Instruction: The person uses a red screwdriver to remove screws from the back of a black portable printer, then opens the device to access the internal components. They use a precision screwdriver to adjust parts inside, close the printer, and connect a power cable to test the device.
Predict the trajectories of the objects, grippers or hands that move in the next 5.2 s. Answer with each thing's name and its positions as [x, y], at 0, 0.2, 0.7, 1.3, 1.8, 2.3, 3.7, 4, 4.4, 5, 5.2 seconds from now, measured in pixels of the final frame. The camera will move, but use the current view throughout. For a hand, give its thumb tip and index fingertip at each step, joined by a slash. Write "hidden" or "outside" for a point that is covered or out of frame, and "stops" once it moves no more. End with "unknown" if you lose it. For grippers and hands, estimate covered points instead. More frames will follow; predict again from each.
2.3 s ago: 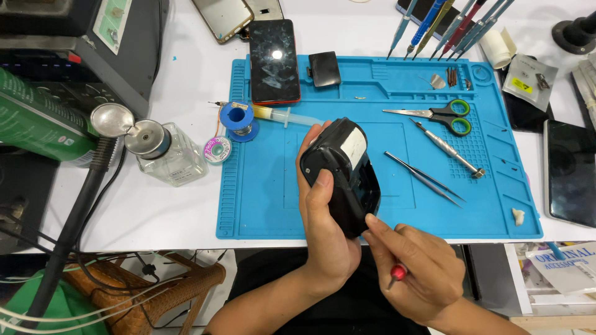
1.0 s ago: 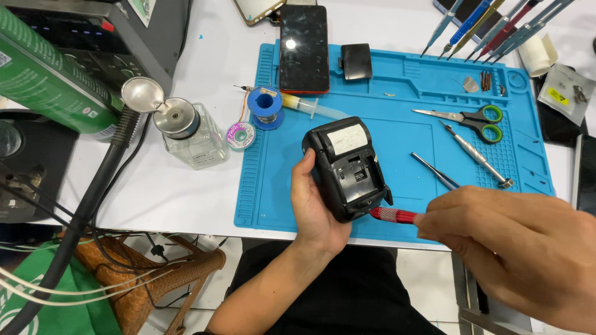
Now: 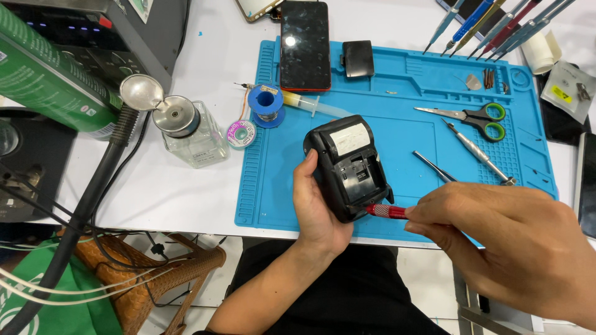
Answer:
right hand: [424, 227]/[416, 227] [424, 230]/[413, 230] [412, 240]/[411, 234] [418, 238]/[418, 225] [418, 233]/[419, 222] [406, 239]/[442, 238] [414, 233]/[431, 229] [413, 232]/[428, 229] [405, 240]/[452, 245] [399, 260]/[396, 206] [400, 247]/[449, 241]

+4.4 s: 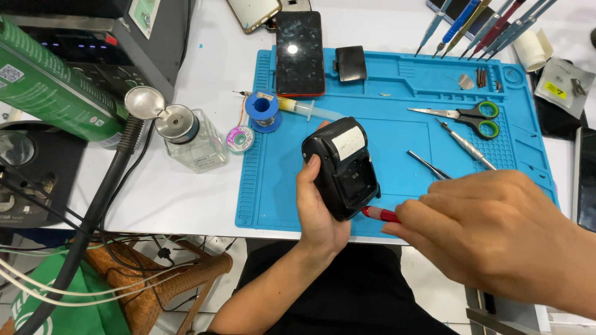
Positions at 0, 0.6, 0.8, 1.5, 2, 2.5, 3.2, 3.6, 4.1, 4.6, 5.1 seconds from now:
right hand: [395, 235]/[440, 237] [391, 254]/[386, 201] [392, 241]/[439, 235] [399, 229]/[412, 225] [397, 226]/[439, 237] [393, 232]/[435, 236] [394, 249]/[391, 206] [392, 233]/[437, 234] [395, 235]/[428, 232] [394, 231]/[422, 229] [392, 236]/[431, 238]

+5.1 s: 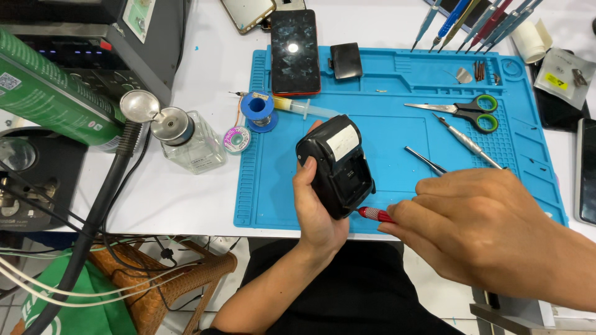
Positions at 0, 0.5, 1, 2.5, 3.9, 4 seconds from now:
black portable printer: [335, 167] [337, 167] [348, 167] [434, 190] [415, 198] [426, 202]
red screwdriver: [382, 215] [452, 142] [439, 140] stops
left hand: [311, 165]/[324, 132] [300, 165]/[322, 128] [321, 160]/[330, 117] [407, 206]/[396, 134] [410, 232]/[388, 136] [421, 236]/[407, 150]
right hand: [383, 232]/[422, 234] [458, 157]/[452, 141] [425, 180]/[434, 152] [482, 201]/[416, 187] [483, 191]/[420, 169] [491, 194]/[419, 169]

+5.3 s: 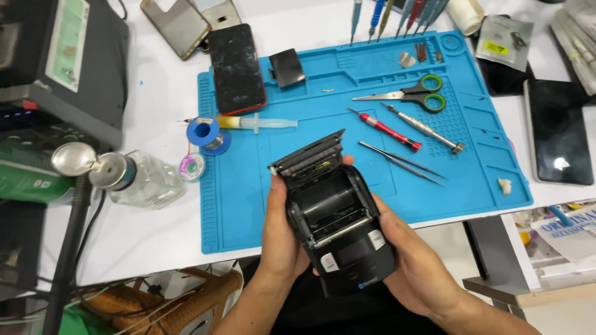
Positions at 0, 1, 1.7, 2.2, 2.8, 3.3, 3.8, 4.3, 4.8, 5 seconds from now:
black portable printer: [333, 219] [312, 225] stops
silver precision screwdriver: [425, 128] [471, 126] [565, 80] [565, 82] [490, 85] [474, 86] [477, 95] [389, 188] [447, 167] [448, 166]
left hand: [279, 175]/[342, 163] [265, 184]/[319, 178] [269, 184]/[318, 178] [269, 184]/[318, 178] [268, 184]/[306, 179] [272, 182]/[314, 176] [270, 183]/[311, 176] [271, 185]/[308, 173] [268, 184]/[312, 174] [268, 184]/[315, 173]
right hand: [384, 213]/[340, 184] [479, 141]/[489, 137] outside outside [480, 102]/[498, 112] [483, 101]/[498, 106] [486, 107]/[496, 104] [397, 198]/[394, 186] [468, 145]/[428, 172] [483, 151]/[445, 170]

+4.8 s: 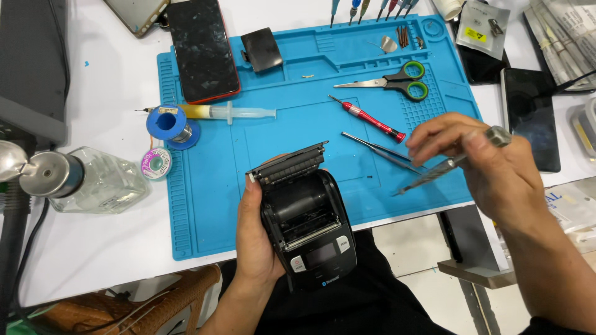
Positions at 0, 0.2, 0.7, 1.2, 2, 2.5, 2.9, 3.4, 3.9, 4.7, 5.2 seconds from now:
black portable printer: [304, 221] [303, 221] [305, 219] [310, 213] [306, 217] [304, 217] [305, 218] [315, 205] [307, 190] stops
silver precision screwdriver: [452, 164] [446, 161] [443, 166] [460, 178] [369, 164] [365, 162] [374, 160] [381, 159] [375, 146] [380, 155] [384, 138]
left hand: [251, 181]/[299, 168] [250, 181]/[302, 166] [253, 180]/[298, 166] [255, 181]/[295, 164] [255, 173]/[298, 164] [253, 174]/[297, 163] [255, 175]/[292, 167] [272, 160]/[285, 144] [263, 149]/[278, 129] [306, 186]/[311, 180] [302, 188]/[308, 179]
right hand: [469, 138]/[422, 166] [480, 144]/[438, 163] [434, 170]/[437, 167] [462, 176]/[460, 174] [350, 164]/[367, 164] [345, 159]/[361, 163] [367, 162]/[376, 157] [397, 162]/[393, 151] [387, 142]/[382, 140] [392, 148]/[389, 149] [393, 133]/[395, 132]

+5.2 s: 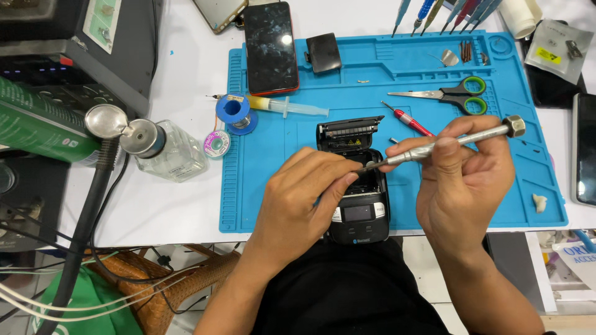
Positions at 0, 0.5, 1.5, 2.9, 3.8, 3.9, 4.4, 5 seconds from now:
black portable printer: [357, 185] [357, 185] [347, 184] stops
silver precision screwdriver: [441, 145] [439, 153] [392, 140] [371, 138] [362, 135] [363, 137] [367, 136] [368, 140]
left hand: [355, 180]/[360, 174] [349, 183]/[346, 182] [324, 184]/[323, 159] [320, 184]/[318, 153] [320, 185]/[318, 154] [321, 185]/[318, 154] [322, 187]/[318, 153] [325, 188]/[321, 156]
right hand: [450, 141]/[451, 142] [427, 155]/[427, 151] [376, 156]/[394, 143] [361, 154]/[377, 140] [361, 164]/[361, 117] [360, 151]/[397, 141] [361, 176]/[367, 120] [356, 159]/[402, 145]

